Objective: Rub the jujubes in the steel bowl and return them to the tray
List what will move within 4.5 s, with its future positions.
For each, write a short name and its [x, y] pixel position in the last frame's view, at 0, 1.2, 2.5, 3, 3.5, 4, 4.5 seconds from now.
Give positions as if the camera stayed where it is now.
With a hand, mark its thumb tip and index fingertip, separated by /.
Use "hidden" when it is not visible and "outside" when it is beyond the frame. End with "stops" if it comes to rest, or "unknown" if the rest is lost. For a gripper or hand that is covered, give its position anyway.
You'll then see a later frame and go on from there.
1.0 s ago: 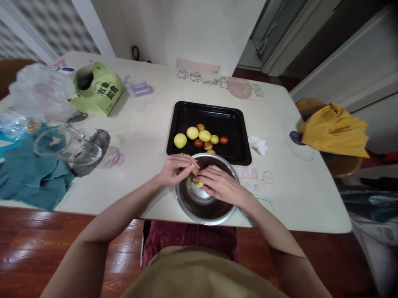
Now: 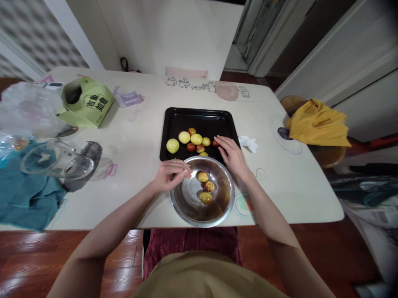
red jujube: [215, 143] [220, 146] [197, 180] stops
small green jujube: [203, 154] [203, 154] [203, 154] [211, 155] [221, 155] stops
right hand: [219, 148]/[212, 140] [218, 151]/[215, 143] [218, 153]/[207, 151] [215, 153]/[209, 150] [214, 156]/[213, 152] [219, 154]/[217, 149] [220, 156]/[220, 153]

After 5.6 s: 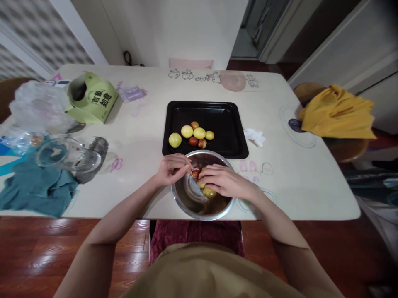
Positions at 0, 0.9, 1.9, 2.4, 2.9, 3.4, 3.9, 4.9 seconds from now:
yellow-green jujube: [210, 135] [209, 135] [214, 143] [197, 174] [192, 184] stops
dark red jujube: [193, 141] [193, 141] [193, 141] [193, 141] [193, 141] [193, 141] [189, 141] [183, 141]
left hand: [190, 167]/[191, 177] [190, 167]/[191, 177] [190, 167]/[191, 177] [188, 166]/[190, 176] [188, 165]/[188, 176] [184, 152]/[191, 153] [198, 147]/[202, 141] [190, 144]/[194, 140]
right hand: [204, 185]/[198, 189] [213, 145]/[205, 134] [213, 146]/[211, 139] [199, 179]/[191, 173] [193, 188]/[186, 187] [219, 151]/[212, 151] [218, 150]/[211, 151] [217, 154]/[210, 154]

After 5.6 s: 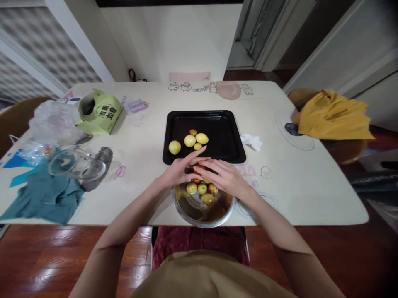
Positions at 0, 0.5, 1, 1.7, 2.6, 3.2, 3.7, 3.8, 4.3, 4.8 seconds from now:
dark red jujube: [198, 168] [204, 172] [195, 195] [191, 197] stops
red and yellow mottled jujube: [198, 147] [198, 147] [198, 147] [198, 147] [196, 146] [205, 148] [200, 210] [200, 209] [197, 204] [197, 204]
left hand: [204, 180]/[207, 147] [201, 178]/[207, 153] [196, 162]/[204, 165] [196, 163]/[203, 166] [190, 168]/[197, 169] stops
right hand: [205, 175]/[193, 169] [205, 178]/[196, 175] [198, 201]/[190, 200] [198, 194]/[196, 194] [200, 152]/[194, 151] [206, 155]/[198, 149] [203, 214]/[197, 217] [203, 214]/[196, 218] [202, 194]/[198, 197] [198, 134]/[193, 132]

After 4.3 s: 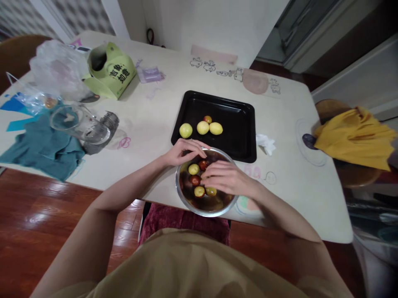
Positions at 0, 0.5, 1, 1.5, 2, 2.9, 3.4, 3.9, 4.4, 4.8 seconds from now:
greenish yellow lemon: [186, 130] [186, 130] [186, 130] [186, 130] [186, 130] [186, 130] [186, 130] [185, 129] [184, 126] [203, 154]
brownish jujube: [208, 119] [208, 119] [209, 115] [207, 120] [216, 123] [221, 189] [219, 186] stops
left hand: [201, 155]/[206, 160] [200, 154]/[207, 160] [201, 155]/[206, 161] [200, 155]/[205, 161] [200, 154]/[205, 160] [200, 153]/[203, 159] [199, 150]/[204, 155] [188, 132]/[190, 119] [191, 132]/[189, 116] [203, 163]/[210, 143]
right hand: [207, 184]/[201, 186] [215, 122]/[209, 118] [209, 118]/[202, 114] [207, 124]/[204, 120] [213, 130]/[212, 119] [219, 192]/[216, 188] [224, 184]/[219, 181] [241, 182]/[232, 175] stops

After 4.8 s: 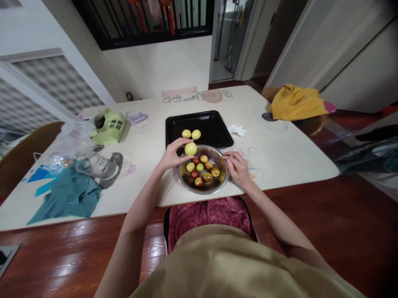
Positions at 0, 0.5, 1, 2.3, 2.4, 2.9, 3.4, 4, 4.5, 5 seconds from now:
greenish yellow lemon: [190, 149] [196, 157] [201, 160] stops
pale yellow lemon: [187, 133] [187, 133] [187, 133] [185, 137] [186, 137] [186, 135] [210, 161] [211, 166] stops
left hand: [194, 157]/[193, 142] [198, 165]/[201, 152] [198, 166]/[202, 155] [187, 142]/[190, 134] [186, 142]/[190, 134] [191, 142]/[187, 131] [212, 170]/[217, 157] [212, 176]/[219, 164] [213, 178]/[221, 161] [196, 137]/[200, 128]

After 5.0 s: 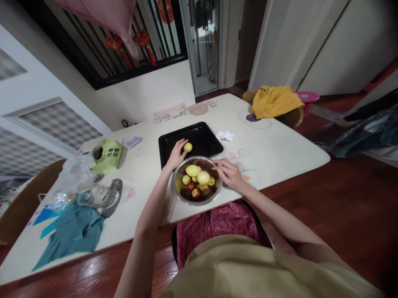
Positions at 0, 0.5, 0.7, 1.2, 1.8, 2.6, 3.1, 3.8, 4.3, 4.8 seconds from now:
steel bowl: [198, 180] [198, 180] [198, 180] [198, 180] [198, 180] [198, 180] [198, 180] [198, 180] [192, 162] [184, 145]
greenish yellow lemon: [193, 171] [193, 171] [193, 171] [193, 171] [193, 171] [193, 171] [193, 171] [192, 170] [186, 153] [176, 141]
pale yellow lemon: [203, 177] [203, 177] [203, 177] [203, 177] [203, 177] [203, 177] [203, 177] [203, 177] [198, 160] [186, 143]
yellow lemon: [188, 147] [183, 149] [178, 150] [192, 182] [192, 183] [192, 183] [192, 183] [193, 184] [186, 166] [178, 152]
olive-yellow oval jujube: [203, 187] [203, 187] [203, 187] [203, 187] [203, 187] [203, 187] [203, 187] [204, 188] [199, 170] hidden
yellow-green jujube: [186, 180] [186, 180] [186, 180] [186, 180] [186, 180] [186, 180] [186, 180] [185, 180] [178, 164] hidden
red and yellow mottled jujube: [196, 193] [196, 193] [196, 193] [196, 193] [196, 193] [196, 193] [196, 193] [196, 194] [190, 176] hidden
brownish jujube: [211, 181] [211, 181] [211, 181] [211, 181] [211, 181] [211, 181] [211, 181] [211, 181] [207, 164] [195, 144]
left hand: [188, 150]/[189, 141] [186, 152]/[187, 144] [184, 154]/[181, 145] [201, 187]/[192, 175] [200, 188]/[190, 175] [175, 182]/[174, 174] [178, 182]/[175, 173] [179, 183]/[175, 173] [173, 165]/[169, 155] [190, 154]/[175, 140]
right hand: [217, 169]/[210, 170] [217, 169]/[211, 171] [217, 169]/[211, 171] [217, 169]/[212, 171] [217, 169]/[212, 171] [217, 169]/[211, 171] [218, 168]/[212, 166] [214, 177]/[212, 178] [210, 160]/[210, 162] [196, 139]/[195, 143]

